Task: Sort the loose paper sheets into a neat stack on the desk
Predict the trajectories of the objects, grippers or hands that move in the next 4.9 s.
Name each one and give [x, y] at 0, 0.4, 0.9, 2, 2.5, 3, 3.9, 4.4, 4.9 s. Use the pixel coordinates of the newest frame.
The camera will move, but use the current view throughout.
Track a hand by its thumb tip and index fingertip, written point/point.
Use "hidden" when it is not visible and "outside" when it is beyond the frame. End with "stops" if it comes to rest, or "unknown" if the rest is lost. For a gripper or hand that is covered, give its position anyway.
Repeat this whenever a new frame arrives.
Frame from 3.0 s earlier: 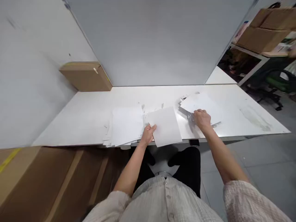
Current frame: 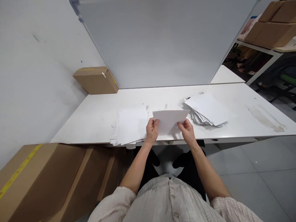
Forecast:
white paper sheet: [169, 121] [173, 119] [179, 118] [181, 142] [181, 135] [179, 135] [151, 128] [133, 123] [133, 123]
left hand: [158, 120]/[158, 124] [160, 122]/[159, 120] [161, 123]/[161, 123] [164, 129]/[165, 126] [159, 124]/[160, 121] [159, 125]/[165, 118] unknown
right hand: [179, 122]/[179, 121] [181, 122]/[181, 119] [190, 124]/[192, 120] [186, 150]/[186, 152] [183, 144]/[184, 144] [180, 144]/[181, 142] [158, 138]/[159, 147] [128, 133]/[128, 141] [196, 109]/[201, 103]

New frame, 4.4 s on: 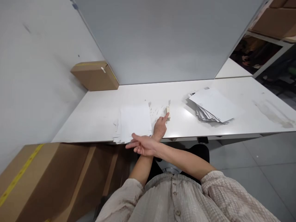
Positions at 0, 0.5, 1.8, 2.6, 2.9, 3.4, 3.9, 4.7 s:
white paper sheet: [213, 103] [213, 103] [179, 124] [174, 123] [164, 129] [166, 135] hidden hidden
white sheet with faint print: hidden hidden [217, 101] [208, 105] [180, 127] [177, 126] [177, 123] [177, 115]
left hand: [163, 122]/[168, 113] [163, 122]/[167, 113] [168, 123]/[169, 121] [167, 122]/[169, 120] [165, 120]/[168, 120] [162, 119]/[169, 119] [166, 118]/[171, 118] [166, 114]/[167, 117]
right hand: [132, 132]/[132, 140] [201, 105]/[206, 98] [208, 108]/[212, 104] [226, 110]/[219, 110] [195, 124]/[194, 127] [191, 124]/[190, 127] [190, 122]/[189, 118] [188, 119]/[186, 116]

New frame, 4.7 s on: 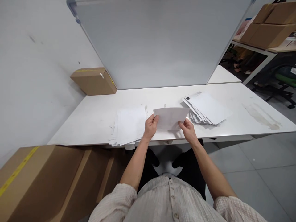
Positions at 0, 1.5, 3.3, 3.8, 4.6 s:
white sheet with faint print: [170, 118] [175, 135] [129, 124] stops
white sheet with faint print: [208, 107] [208, 107] [208, 107] [208, 106] [176, 129]
left hand: [159, 117]/[161, 119] [159, 124]/[163, 118] unknown
right hand: [180, 121]/[178, 119] [182, 140]/[181, 139] [154, 117]/[158, 118] [203, 112]/[204, 114] [193, 123]/[193, 128]

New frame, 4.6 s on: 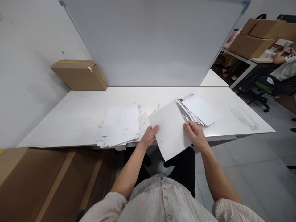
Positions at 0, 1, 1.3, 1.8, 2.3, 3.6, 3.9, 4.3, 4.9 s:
white sheet with faint print: [170, 129] [162, 127] [154, 138] hidden hidden hidden hidden hidden hidden
white sheet with printed text: [202, 109] [190, 107] [165, 128] [162, 128] [163, 119] [167, 121] [167, 125] [168, 124] [171, 140]
left hand: [158, 124]/[162, 123] [154, 124]/[157, 123] [152, 122]/[157, 123] [150, 121]/[157, 122] [152, 117]/[156, 117] [153, 119]/[155, 121] [151, 124]/[153, 118] [153, 124]/[153, 126] [157, 128]/[156, 134]
right hand: [186, 124]/[186, 129] [202, 110]/[198, 113] [177, 122]/[177, 126] [173, 123]/[172, 127] [176, 118]/[175, 118] [181, 122]/[180, 116] [176, 125]/[177, 128] [179, 126]/[178, 127] [182, 137]/[180, 133]

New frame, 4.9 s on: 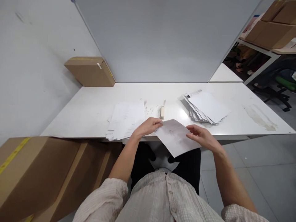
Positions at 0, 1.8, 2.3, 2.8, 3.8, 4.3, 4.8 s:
white sheet with printed text: [176, 136] [177, 132] [144, 118] [126, 120] stops
white sheet with oval stamp: [209, 106] [209, 106] [209, 106] [209, 106] [191, 101] [166, 121] [166, 121]
left hand: [163, 124]/[161, 130] [156, 122]/[163, 115] unknown
right hand: [188, 134]/[186, 130] [183, 131]/[182, 130] [154, 114]/[152, 114] [152, 111]/[153, 109] [206, 105]/[204, 109] [199, 108]/[204, 102] [207, 105]/[205, 108]

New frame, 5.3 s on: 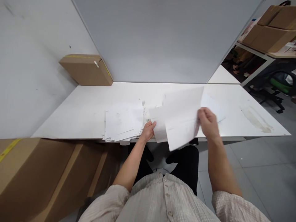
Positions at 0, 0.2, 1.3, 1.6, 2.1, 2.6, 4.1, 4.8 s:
white paper sheet: [182, 117] [170, 125] [165, 123] [169, 115] [172, 113] [173, 122] [176, 137] [175, 133]
left hand: [157, 121]/[159, 120] [155, 120]/[159, 120] [156, 118]/[159, 118] [155, 117]/[158, 112] [157, 117]/[159, 119] [157, 119]/[158, 115] [158, 123]/[158, 117] [156, 121]/[162, 115]
right hand: [199, 110]/[197, 116] [181, 117]/[181, 121] [178, 117]/[178, 114] [180, 115]/[180, 113] [185, 114]/[190, 102] [185, 123]/[184, 123] [180, 136]/[177, 131] [180, 134]/[178, 128]

